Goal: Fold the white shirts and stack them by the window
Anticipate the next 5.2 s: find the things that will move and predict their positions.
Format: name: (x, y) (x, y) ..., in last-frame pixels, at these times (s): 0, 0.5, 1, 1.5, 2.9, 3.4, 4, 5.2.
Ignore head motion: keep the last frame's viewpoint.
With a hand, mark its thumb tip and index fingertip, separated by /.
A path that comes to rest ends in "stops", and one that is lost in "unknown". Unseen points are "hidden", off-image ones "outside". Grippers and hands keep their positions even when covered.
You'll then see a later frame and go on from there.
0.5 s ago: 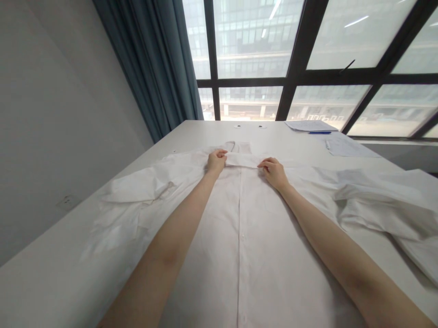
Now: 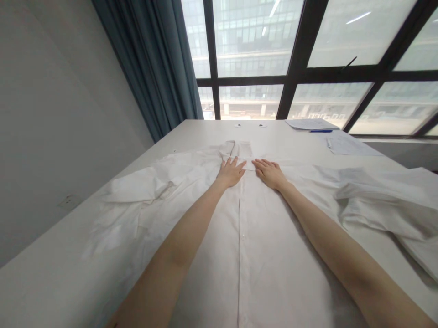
white button-up shirt: (239, 216) (239, 220) (240, 223) (239, 221) (238, 217) (238, 220) (240, 218) (240, 227)
left hand: (245, 170)/(246, 161) (223, 169)/(222, 163) (199, 168)/(201, 163) (178, 154)/(179, 154) (229, 168)/(226, 157) (241, 181)/(242, 170) (241, 182)/(243, 171) (203, 180)/(202, 168)
right hand: (258, 169)/(252, 161) (257, 171)/(259, 163) (278, 177)/(277, 170) (258, 206)/(248, 195) unknown

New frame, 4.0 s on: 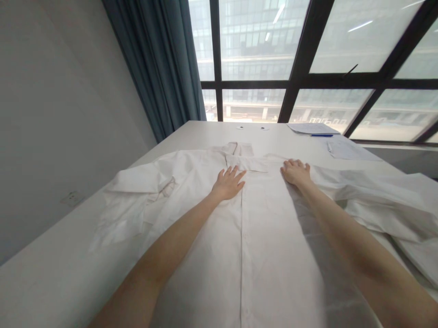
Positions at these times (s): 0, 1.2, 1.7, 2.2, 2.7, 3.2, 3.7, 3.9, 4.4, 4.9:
white button-up shirt: (241, 218) (241, 226) (240, 235) (241, 240) (241, 245) (241, 246) (241, 241) (241, 242) (240, 238) (241, 237)
left hand: (243, 182)/(245, 172) (206, 179)/(206, 168) (213, 223)/(215, 205) (195, 232)/(199, 213) (195, 232)/(202, 216) outside/(229, 285) (156, 304)/(165, 263) (167, 295)/(176, 259) (246, 253)/(256, 237) (238, 242)/(249, 230)
right hand: (282, 167)/(282, 163) (285, 188)/(285, 177) (297, 243)/(287, 220) (309, 244)/(302, 223) (307, 253)/(297, 228) (303, 321)/(283, 278) (347, 294)/(335, 255) (352, 285)/(339, 258) (365, 232)/(367, 225) (364, 223)/(364, 223)

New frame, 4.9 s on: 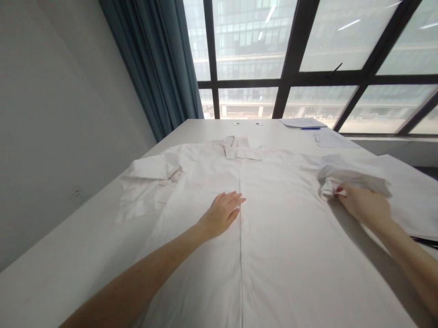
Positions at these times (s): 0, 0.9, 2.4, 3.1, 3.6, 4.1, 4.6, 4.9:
left hand: (237, 209)/(246, 202) (223, 190)/(225, 179) (268, 261)/(268, 214) (197, 185)/(194, 176) (194, 205)/(193, 193) (199, 214)/(201, 205) (203, 227)/(209, 224) (202, 223)/(207, 214)
right hand: (337, 192)/(339, 193) (291, 193)/(281, 194) (276, 201)/(268, 190) (292, 185)/(289, 175) (303, 173)/(302, 165) (305, 178)/(302, 173) (306, 178)/(303, 171) (302, 182)/(296, 178)

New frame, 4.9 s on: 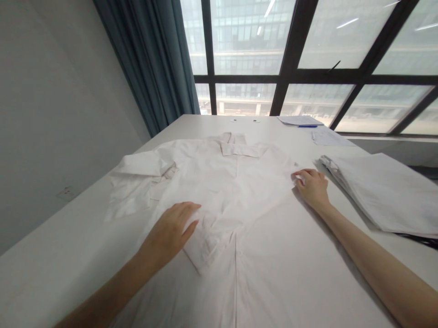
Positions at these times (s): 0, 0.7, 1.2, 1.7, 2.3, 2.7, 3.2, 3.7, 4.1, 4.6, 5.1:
left hand: (197, 221)/(202, 212) (180, 212)/(186, 208) (211, 253)/(227, 231) (199, 244)/(221, 230) (200, 246)/(215, 244) (204, 237)/(210, 243) (195, 221)/(207, 210) (188, 212)/(193, 205) (189, 214)/(193, 206) (210, 253)/(213, 244) (205, 229)/(203, 237)
right hand: (299, 179)/(293, 175) (298, 180)/(291, 177) (287, 175)/(280, 171) (268, 161)/(268, 157) (279, 156)/(275, 153) (298, 167)/(297, 166) (300, 167)/(299, 162) (296, 170)/(294, 166) (294, 171)/(294, 167) (297, 170)/(294, 166) (296, 183)/(290, 172)

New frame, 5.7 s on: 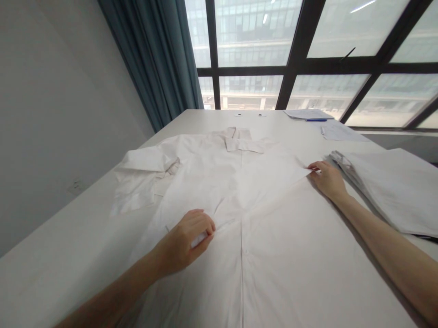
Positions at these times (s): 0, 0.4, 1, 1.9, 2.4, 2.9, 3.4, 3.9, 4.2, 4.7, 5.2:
left hand: (209, 234)/(210, 242) (209, 247)/(211, 245) (211, 238)/(212, 233) (208, 228)/(206, 236) (207, 223)/(212, 217) (209, 233)/(223, 216) (208, 233)/(225, 219) (209, 233)/(222, 214) (209, 234)/(222, 215) (209, 234)/(224, 219) (209, 234)/(226, 220)
right hand: (311, 172)/(307, 170) (313, 171)/(311, 168) (311, 174)/(306, 169) (307, 175)/(303, 173) (308, 176)/(303, 177) (259, 195)/(247, 189) (240, 202)/(233, 204) (240, 207)/(231, 207) (246, 200)/(236, 201) (253, 190)/(242, 187) (245, 203)/(233, 205)

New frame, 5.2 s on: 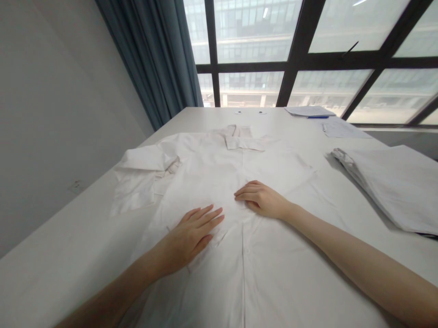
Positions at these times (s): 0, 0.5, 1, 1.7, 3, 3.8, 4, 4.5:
left hand: (210, 233)/(226, 218) (212, 240)/(227, 223) (213, 246)/(229, 228) (214, 247)/(230, 228) (213, 246)/(229, 228) (192, 259)/(223, 239) (194, 251)/(224, 238) (198, 238)/(222, 230)
right hand: (246, 201)/(234, 204) (248, 193)/(237, 189) (256, 177)/(252, 167) (270, 155)/(272, 149) (260, 176)/(257, 167) (288, 172)/(283, 168) stops

